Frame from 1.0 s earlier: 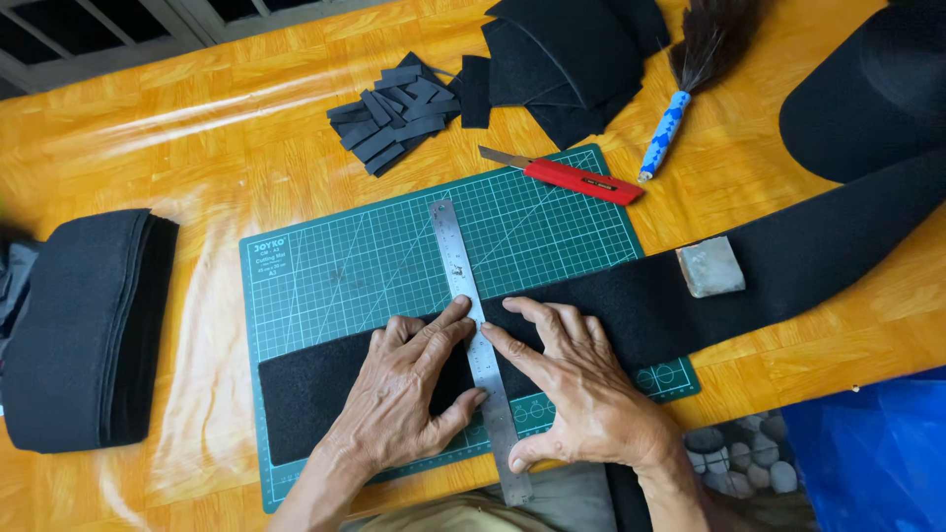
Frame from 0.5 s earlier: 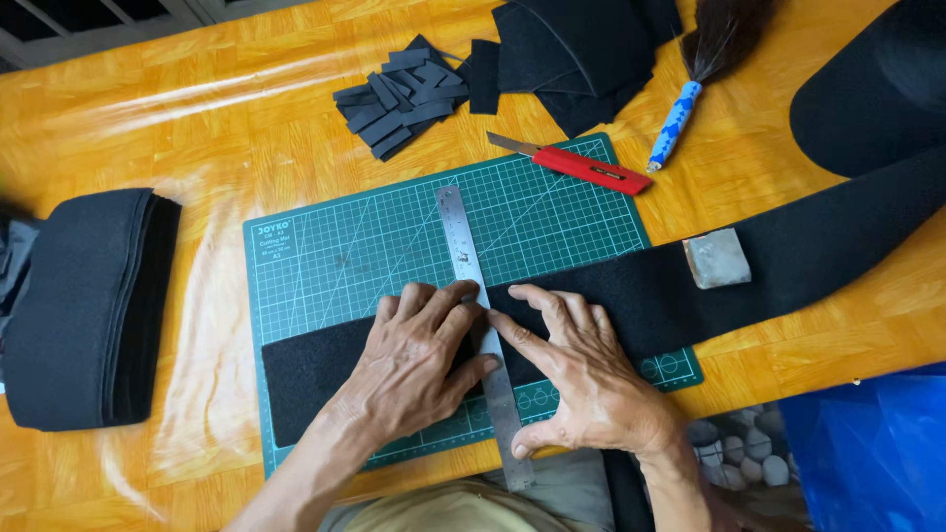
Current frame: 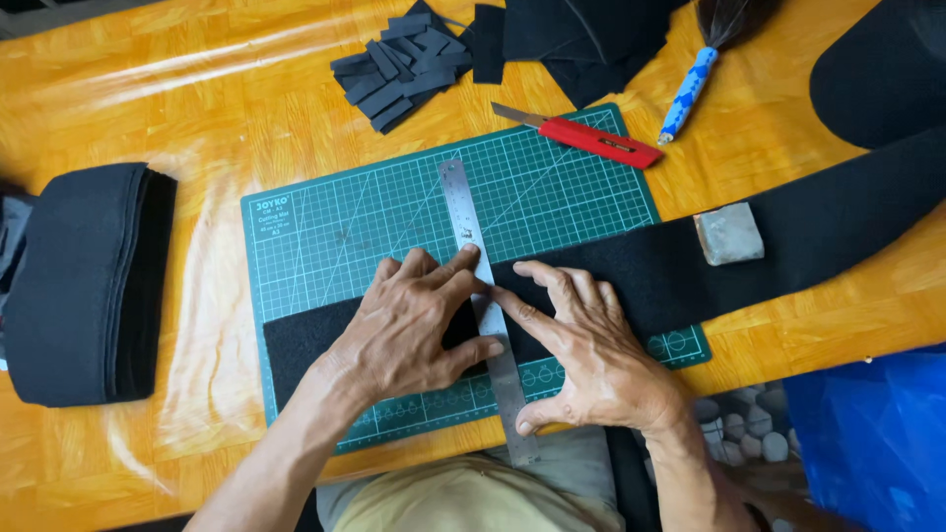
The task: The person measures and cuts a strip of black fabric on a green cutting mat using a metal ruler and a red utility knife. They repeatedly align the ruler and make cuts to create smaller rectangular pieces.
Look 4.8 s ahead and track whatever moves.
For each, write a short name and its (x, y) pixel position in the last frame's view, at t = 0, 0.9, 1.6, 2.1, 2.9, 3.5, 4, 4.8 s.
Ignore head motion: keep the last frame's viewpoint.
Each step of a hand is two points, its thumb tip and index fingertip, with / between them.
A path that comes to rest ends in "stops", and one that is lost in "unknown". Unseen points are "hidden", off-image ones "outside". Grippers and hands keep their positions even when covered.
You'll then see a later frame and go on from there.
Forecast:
red utility knife: (584, 137) (584, 137) (584, 137) (584, 137) (584, 137) (584, 137) (573, 130) (523, 319)
left hand: (497, 349)/(475, 299) (506, 402)/(475, 286) (506, 403)/(479, 292) (506, 405)/(481, 294) stops
right hand: (519, 434)/(486, 287) (518, 431)/(491, 288) (518, 431)/(497, 294) (520, 431)/(497, 292) (515, 434)/(495, 297) (519, 434)/(497, 297) (582, 161)/(579, 118) (528, 352)/(524, 284)

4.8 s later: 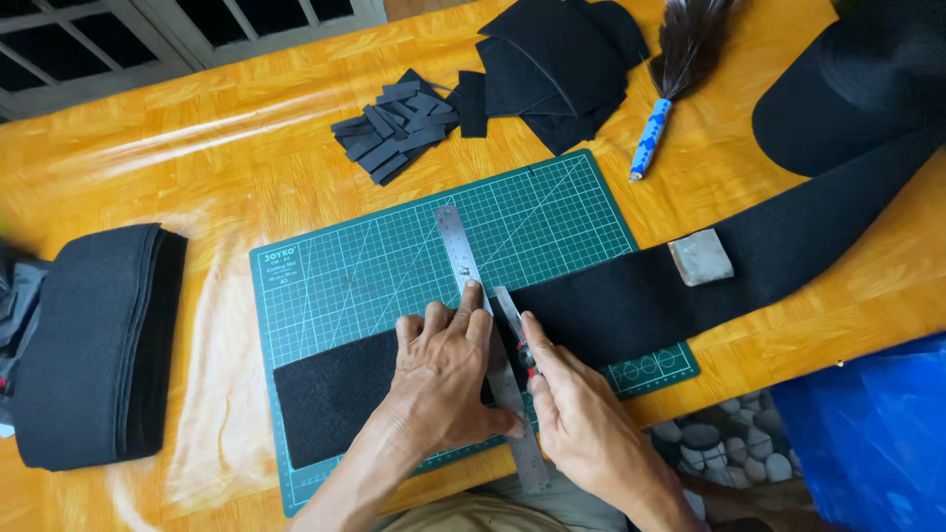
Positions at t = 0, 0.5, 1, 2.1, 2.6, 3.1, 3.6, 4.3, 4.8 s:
red utility knife: (523, 346) (511, 343) (504, 339) (519, 390) (539, 436) (515, 347) (507, 338) (514, 372) (535, 423)
right hand: (530, 377)/(521, 314) (527, 402)/(513, 321) (516, 414)/(506, 322) (556, 471)/(528, 388) outside/(546, 432) (531, 402)/(519, 325) (516, 400)/(510, 324) (541, 452)/(517, 367) (564, 521)/(540, 420)

